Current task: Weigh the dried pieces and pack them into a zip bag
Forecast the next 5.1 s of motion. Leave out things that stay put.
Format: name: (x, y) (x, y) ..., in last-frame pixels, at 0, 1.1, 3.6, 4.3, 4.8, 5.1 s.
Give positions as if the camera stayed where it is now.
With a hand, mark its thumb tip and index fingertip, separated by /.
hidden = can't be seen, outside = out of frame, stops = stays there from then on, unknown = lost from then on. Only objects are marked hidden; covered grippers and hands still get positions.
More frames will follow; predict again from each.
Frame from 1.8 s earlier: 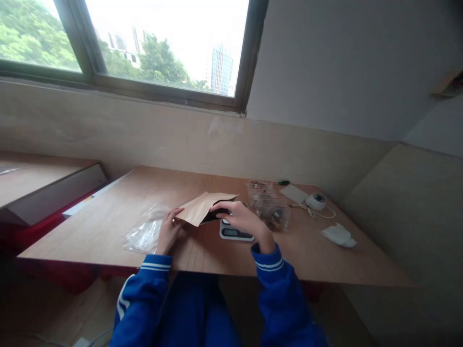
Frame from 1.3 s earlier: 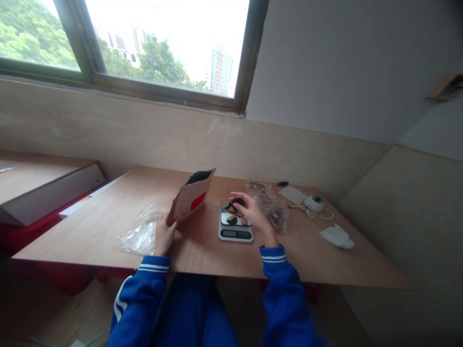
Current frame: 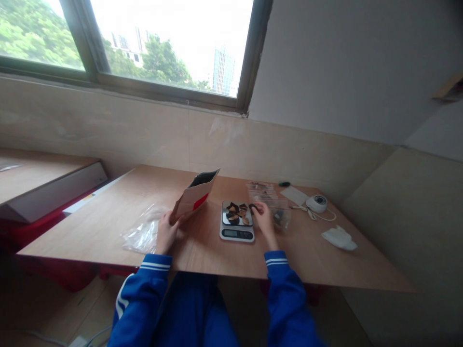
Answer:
brown paper pouch with red label: (194, 198) (194, 198) (199, 210) (193, 194) (193, 192) (188, 190)

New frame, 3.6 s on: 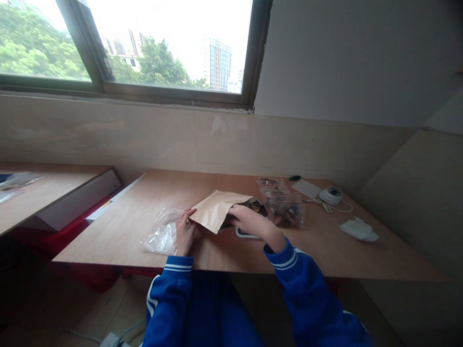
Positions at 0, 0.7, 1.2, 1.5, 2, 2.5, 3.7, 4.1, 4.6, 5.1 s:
brown paper pouch with red label: (216, 210) (207, 195) (206, 194) (200, 192) (201, 192) (200, 191) (201, 185) stops
clear zip bag with red seal: hidden hidden hidden hidden hidden hidden (179, 227) (239, 226) (213, 222) (225, 215)
left hand: (193, 221)/(196, 210) (197, 217)/(193, 215) (196, 216)/(192, 214) (196, 215)/(192, 218) (197, 215)/(193, 216) (195, 215)/(189, 216) (186, 238)/(184, 236) (238, 246)/(237, 239) (212, 227)/(211, 232) (218, 214)/(216, 217)

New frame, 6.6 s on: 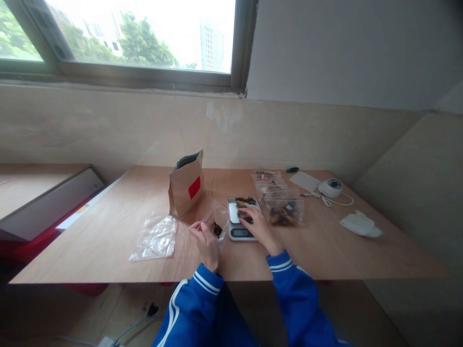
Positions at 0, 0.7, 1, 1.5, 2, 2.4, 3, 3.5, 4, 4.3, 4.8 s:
bunch of dried brown pieces: (245, 210) (248, 204) (236, 204) (225, 218) (218, 221) (218, 225) stops
right hand: (241, 217)/(238, 211) (250, 204)/(249, 202) (239, 203)/(237, 200) (228, 214)/(226, 211) (221, 209)/(219, 209) (234, 203)/(228, 205) (241, 203)/(239, 203) (226, 208)/(222, 207) (239, 203)/(231, 200) (250, 207)/(245, 204) (232, 207)/(225, 206)

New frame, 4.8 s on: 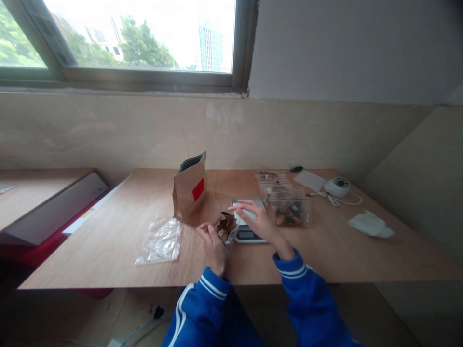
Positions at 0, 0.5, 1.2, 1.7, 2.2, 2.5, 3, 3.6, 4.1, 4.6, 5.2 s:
clear zip bag with red seal: (225, 227) (233, 237) (252, 260) (240, 266) (235, 265) (238, 265) (239, 264) (247, 265) (248, 270) (247, 272) (242, 273)
bunch of dried brown pieces: (226, 227) (235, 239) (255, 266) (240, 270) (235, 271) (242, 272) (243, 271) (250, 271) (251, 277) (249, 277) (246, 278)
right hand: (238, 210)/(230, 208) (249, 219)/(242, 212) (284, 237)/(279, 242) (257, 247)/(252, 242) (266, 241)/(259, 245) (274, 244)/(267, 246) (275, 242)/(266, 244) (286, 245)/(277, 245) (285, 246)/(277, 243) (285, 246)/(277, 243) (274, 245)/(268, 246)

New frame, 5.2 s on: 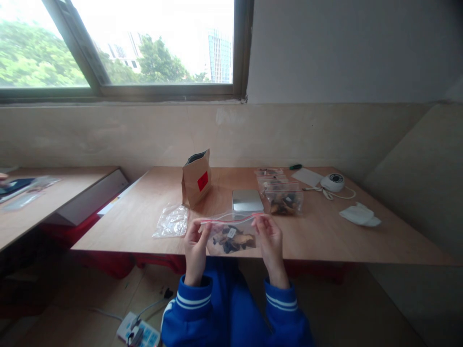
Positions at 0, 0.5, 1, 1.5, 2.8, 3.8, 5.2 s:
left hand: (209, 224)/(210, 226) (209, 226)/(206, 228) (216, 224)/(216, 222) (216, 226)/(215, 225) (217, 229)/(216, 229) (224, 230)/(223, 229) (224, 231)/(225, 231)
right hand: (258, 217)/(254, 220) (260, 218)/(258, 222) (254, 220)/(252, 220) (255, 221)/(255, 225) (246, 226)/(247, 230) (243, 227)/(243, 233) (237, 231)/(236, 231)

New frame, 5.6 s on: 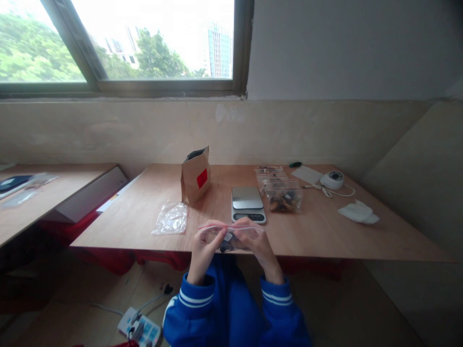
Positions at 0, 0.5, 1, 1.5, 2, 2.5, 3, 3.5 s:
clear zip bag with red seal: (229, 238) (227, 237) (227, 237) (228, 237) (230, 238) (285, 226) (288, 212) (282, 203)
bunch of dried brown pieces: (229, 242) (228, 240) (228, 240) (228, 242) (230, 244) (284, 232) (285, 214) (280, 207)
left hand: (225, 230)/(225, 229) (225, 228)/(224, 227) (222, 226)/(222, 226) (216, 222)/(219, 226) (197, 220)/(219, 224) (199, 219)/(216, 225) (197, 224)/(198, 223) (201, 195)/(179, 187)
right hand: (235, 230)/(233, 229) (230, 225)/(229, 227) (233, 223)/(227, 225) (243, 219)/(229, 227) (260, 216)/(240, 227) (318, 212)/(298, 219) (290, 216)/(306, 209) (277, 212)/(282, 198)

